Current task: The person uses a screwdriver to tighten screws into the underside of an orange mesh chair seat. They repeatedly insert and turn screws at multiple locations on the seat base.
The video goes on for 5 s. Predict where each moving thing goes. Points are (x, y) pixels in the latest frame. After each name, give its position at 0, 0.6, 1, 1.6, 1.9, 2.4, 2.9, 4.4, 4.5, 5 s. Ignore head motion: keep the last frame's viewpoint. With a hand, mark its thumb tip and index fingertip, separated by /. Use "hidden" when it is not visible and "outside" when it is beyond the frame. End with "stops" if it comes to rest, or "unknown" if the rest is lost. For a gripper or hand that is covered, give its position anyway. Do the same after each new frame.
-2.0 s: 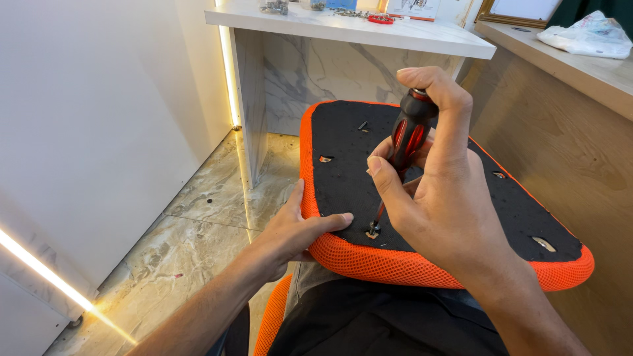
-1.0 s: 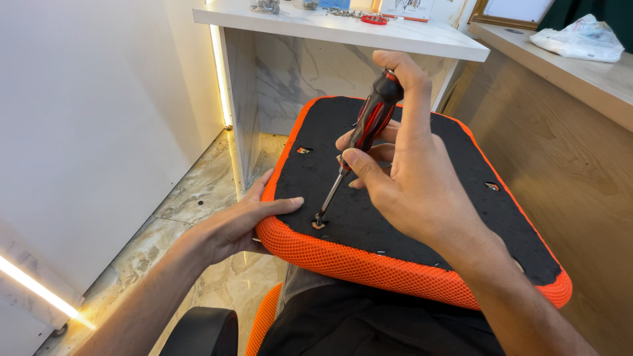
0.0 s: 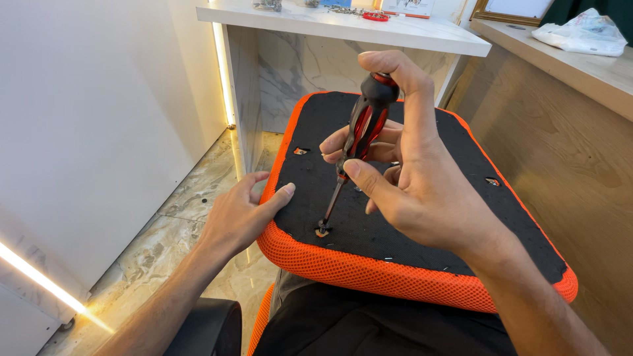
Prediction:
red and black screwdriver: (358, 141) (355, 145) (354, 142) (361, 149) (359, 149) (357, 144) (379, 142) (404, 144) stops
orange mesh chair seat with black underside: (398, 185) (397, 187) (394, 187) (393, 186) (396, 188) (399, 189) (408, 191) (424, 191) stops
small black screw: (322, 225) (324, 232) (323, 235) (322, 232) (324, 228) (322, 227) (334, 228) (348, 221) (348, 224) (348, 227)
left hand: (292, 193)/(263, 172) (333, 190)/(319, 160) (326, 184)/(304, 161) (331, 189)/(310, 163) (333, 191)/(315, 165) (337, 192)/(319, 170) (355, 192)/(330, 169) (369, 200)/(352, 180) (368, 200)/(352, 179) (341, 240)/(354, 224)
right hand: (348, 168)/(373, 62) (339, 173)/(369, 65) (336, 148)/(365, 69) (329, 155)/(377, 70) (323, 160)/(372, 69) (331, 150)/(373, 65) (364, 152)/(394, 73) (377, 157)/(432, 74) (369, 160)/(433, 81) (385, 143)/(440, 72)

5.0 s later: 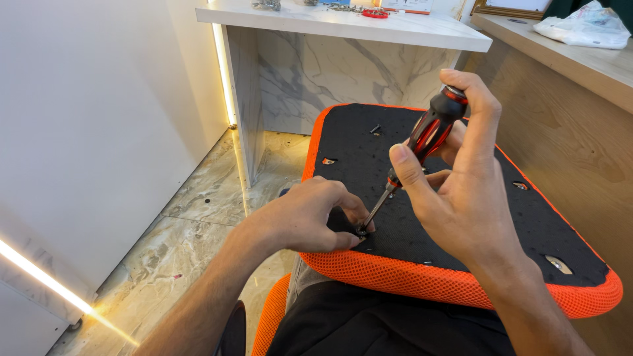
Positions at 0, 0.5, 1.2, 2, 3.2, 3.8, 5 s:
red and black screwdriver: (418, 150) (417, 155) (400, 148) (396, 146) (393, 145) (404, 147) (405, 144)
left hand: (354, 243)/(366, 226) (357, 240)/(364, 225) (363, 243)/(360, 228) (357, 240)/(367, 226) (360, 239)/(370, 230) (366, 243)/(366, 231) (371, 241)/(363, 227)
right hand: (399, 148)/(455, 77) (440, 133)/(392, 126) (426, 137)/(381, 139) (416, 133)/(370, 136) (410, 141)/(377, 138) (422, 135)/(381, 129) (412, 144)/(385, 138)

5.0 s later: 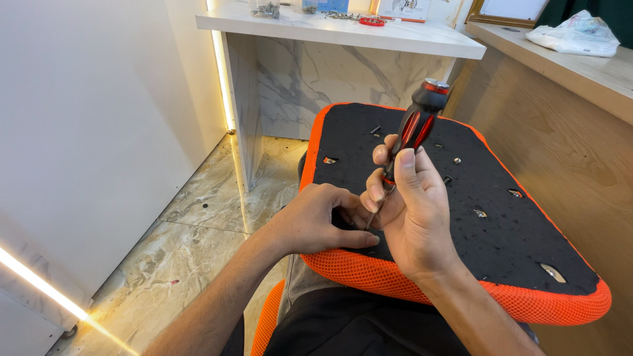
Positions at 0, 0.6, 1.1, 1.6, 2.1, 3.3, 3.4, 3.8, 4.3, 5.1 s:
red and black screwdriver: (405, 148) (422, 156) (426, 161) (400, 152) (404, 152) (417, 161) (406, 156) (419, 158) (407, 155) (435, 164)
left hand: (373, 245)/(364, 231) (362, 243)/(372, 228) (364, 244)/(371, 228) (367, 243)/(373, 227) (365, 243)/(372, 228) (374, 245)/(378, 228) stops
right hand: (412, 148)/(385, 143) (409, 149)/(393, 146) (405, 149)/(403, 141) (416, 146)/(392, 134) (424, 146)/(386, 144) (440, 138)/(401, 135) (446, 147)/(398, 136) (444, 141)/(399, 134) (447, 146)/(394, 134) (431, 142)/(419, 145)

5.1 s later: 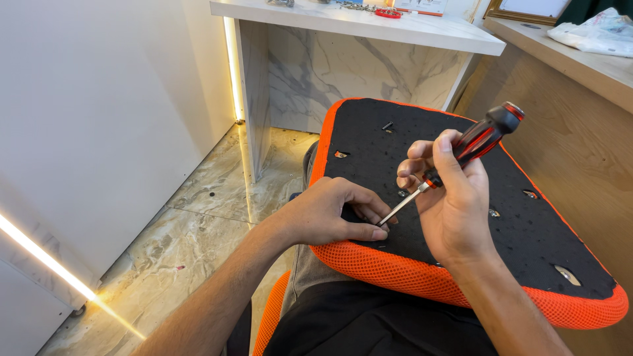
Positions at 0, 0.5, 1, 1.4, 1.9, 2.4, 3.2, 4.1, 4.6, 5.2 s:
red and black screwdriver: (453, 161) (436, 151) (427, 149) (432, 153) (430, 153) (424, 153) (447, 167) (422, 155) (421, 156) (438, 159)
left hand: (383, 237)/(389, 221) (382, 237)/(385, 220) (381, 237)/(383, 222) (367, 235)/(389, 219) (371, 236)/(386, 221) stops
right hand: (450, 138)/(437, 141) (444, 141)/(419, 139) (423, 144)/(417, 134) (447, 142)/(426, 133) (450, 144)/(419, 134) (443, 148)/(414, 134) (448, 146)/(426, 145) (436, 157)/(415, 136) (433, 151)/(415, 135) (430, 148)/(421, 145)

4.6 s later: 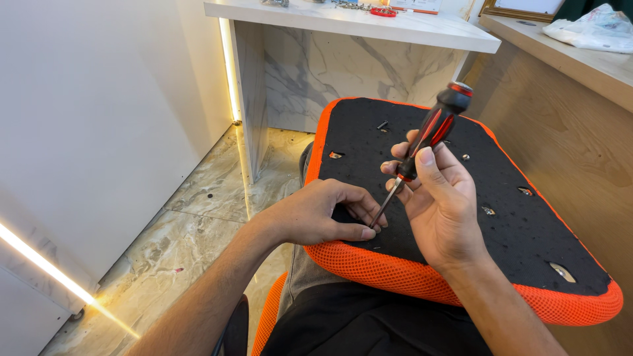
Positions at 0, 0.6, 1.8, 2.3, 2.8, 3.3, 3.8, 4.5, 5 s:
red and black screwdriver: (416, 153) (433, 156) (417, 153) (417, 155) (421, 156) (428, 156) (433, 163) (418, 156) (421, 158)
small black screw: (372, 227) (366, 229) (360, 234) (361, 233) (357, 235) stops
left hand: (370, 236)/(380, 223) (372, 236)/(383, 223) (362, 235)/(379, 222) (368, 236)/(380, 224) (353, 222)/(379, 214) stops
right hand: (429, 148)/(410, 132) (426, 145)/(417, 142) (432, 145)/(405, 137) (424, 151)/(411, 138) (417, 148)/(409, 141) (430, 144)/(418, 144) (446, 143)/(418, 138) (430, 151)/(408, 138) (441, 151)/(409, 140)

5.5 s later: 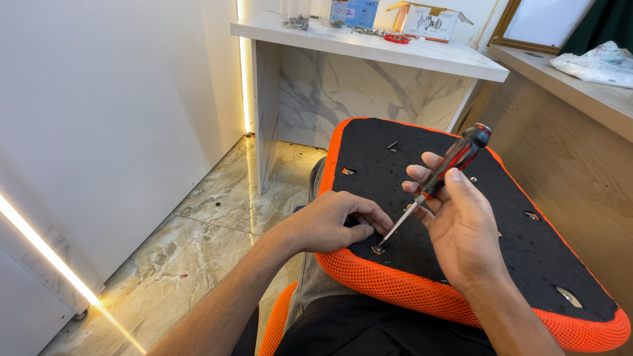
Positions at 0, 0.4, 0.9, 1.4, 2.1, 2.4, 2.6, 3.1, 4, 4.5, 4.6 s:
red and black screwdriver: (438, 180) (495, 201) (513, 212) (537, 219) (550, 239) (544, 229) (518, 210) (477, 188) stops
orange mesh chair seat with black underside: (446, 215) (448, 217) (448, 215) (444, 216) (440, 229) (440, 229) (440, 229) (442, 238) stops
left hand: (367, 234)/(390, 228) (373, 237)/(392, 231) (383, 225)/(393, 198) (380, 191)/(354, 162) (365, 197)/(338, 165) (369, 195)/(340, 171) (383, 191)/(360, 163) (431, 184)/(413, 156) (418, 178)/(409, 176) (418, 179)/(420, 178) (414, 177)/(419, 176)
right hand: (459, 170)/(429, 160) (500, 173)/(484, 180) (490, 203)/(510, 202) (514, 206)/(516, 213) (525, 232)/(537, 223) (521, 229)/(529, 227) (503, 213)/(516, 213) (471, 193)/(480, 185) stops

